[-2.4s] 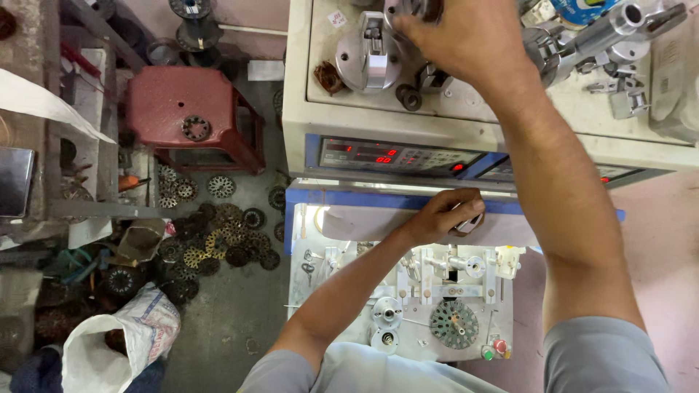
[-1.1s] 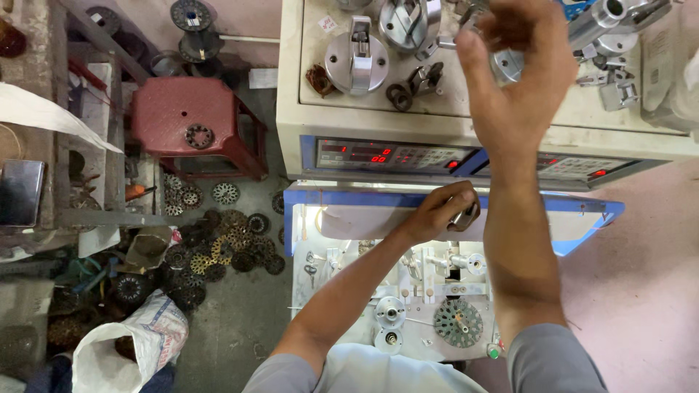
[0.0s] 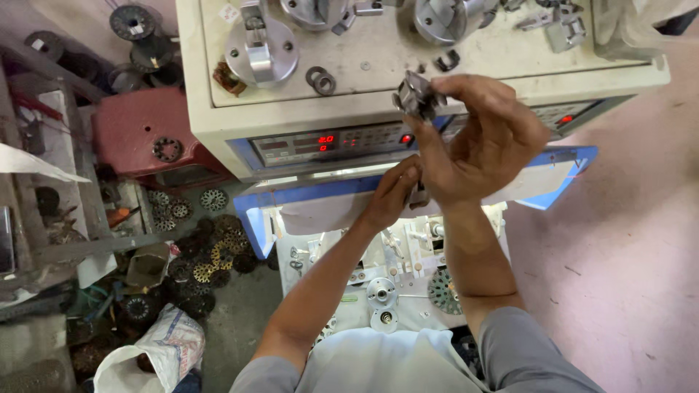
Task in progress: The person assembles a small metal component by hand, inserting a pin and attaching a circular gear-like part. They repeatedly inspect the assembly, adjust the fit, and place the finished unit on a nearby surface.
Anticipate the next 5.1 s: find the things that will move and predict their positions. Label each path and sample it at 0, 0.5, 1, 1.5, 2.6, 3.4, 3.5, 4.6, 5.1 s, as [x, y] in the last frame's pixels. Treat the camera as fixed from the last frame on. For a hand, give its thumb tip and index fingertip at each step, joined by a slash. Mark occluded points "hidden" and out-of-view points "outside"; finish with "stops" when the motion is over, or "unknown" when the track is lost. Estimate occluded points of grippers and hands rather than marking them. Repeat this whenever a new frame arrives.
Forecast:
small slotted metal block: [418, 195] [430, 185] [429, 195] [428, 205] outside outside outside outside [385, 391]
dark pronged metal clamp piece: [418, 96] [543, 254] [414, 129] [368, 59] hidden hidden hidden hidden hidden
left hand: [413, 169]/[432, 170] [418, 167]/[432, 177] [423, 175]/[425, 166] [425, 188]/[431, 173] outside outside outside outside/[385, 386] [390, 389]/[371, 373]
right hand: [413, 111]/[487, 97] [507, 256]/[615, 278] [407, 138]/[445, 101] [378, 77]/[389, 62] outside outside outside outside/[399, 375] outside/[384, 374]

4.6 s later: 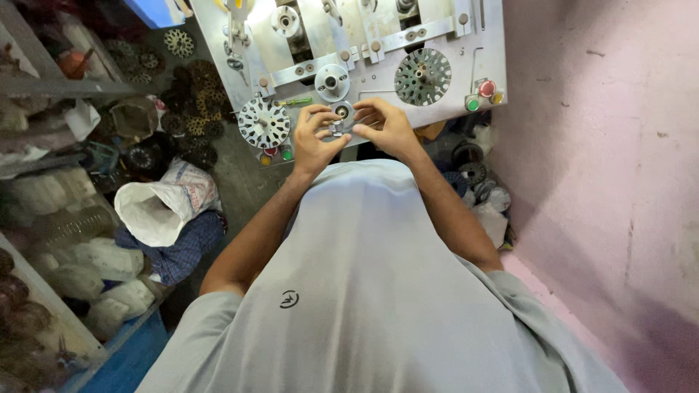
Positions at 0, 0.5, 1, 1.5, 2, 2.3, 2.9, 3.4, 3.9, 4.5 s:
small slotted metal block: [340, 128] [333, 116] [272, 113] [273, 95] [279, 104] [278, 108] [278, 119] [267, 140] [265, 126] [266, 133]
round flanged steel fixture: [331, 82] [331, 82] [321, 89] [348, 79] [358, 102] [357, 102] [350, 128] [334, 159] [327, 143] [332, 143]
left hand: [349, 135]/[339, 119] [334, 108]/[314, 99] [262, 104]/[261, 117] [263, 96]/[266, 90] [271, 111]/[273, 94] [270, 115]/[272, 97] [273, 136]/[270, 97] [257, 152]/[270, 117] [258, 145]/[269, 104] [254, 153]/[276, 116]
right hand: [358, 129]/[356, 107] [340, 132]/[332, 101] [307, 112]/[315, 89] [329, 98]/[337, 76] [337, 132]/[348, 105] [339, 134]/[350, 106] [317, 169]/[342, 150] [297, 195]/[336, 191] [289, 184]/[322, 172] [303, 177]/[326, 166]

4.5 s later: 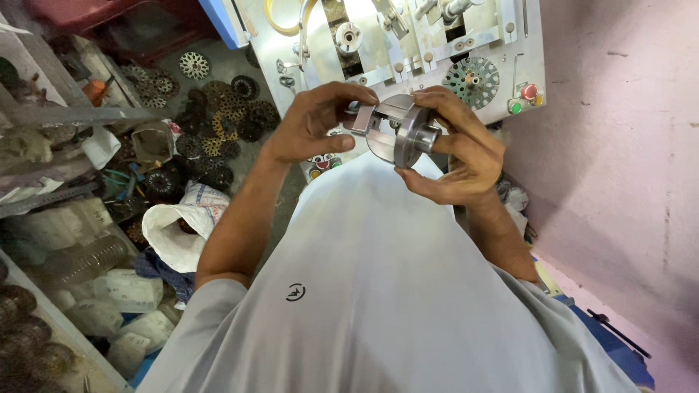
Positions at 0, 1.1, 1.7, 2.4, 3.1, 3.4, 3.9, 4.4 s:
round flanged steel fixture: [402, 131] [357, 124] [349, 121] [359, 121] [355, 134] [365, 165] [355, 93] [355, 95]
thin Allen key: [415, 87] [415, 87] [394, 65] [367, 107] [361, 121] [376, 161] [375, 114] [374, 108]
left hand: [350, 138]/[366, 100] [366, 98]/[366, 116] [350, 93]/[347, 103] [344, 90]/[350, 99] [354, 97]/[356, 107] [379, 135]/[376, 138] [340, 74]/[363, 84] [334, 63]/[342, 72]
right hand: [395, 162]/[426, 146] [417, 105]/[422, 90] [399, 74]/[399, 67] [386, 117]/[364, 98] [381, 136]/[358, 123] [406, 160]/[372, 160] [392, 124]/[377, 110] [388, 121]/[375, 106]

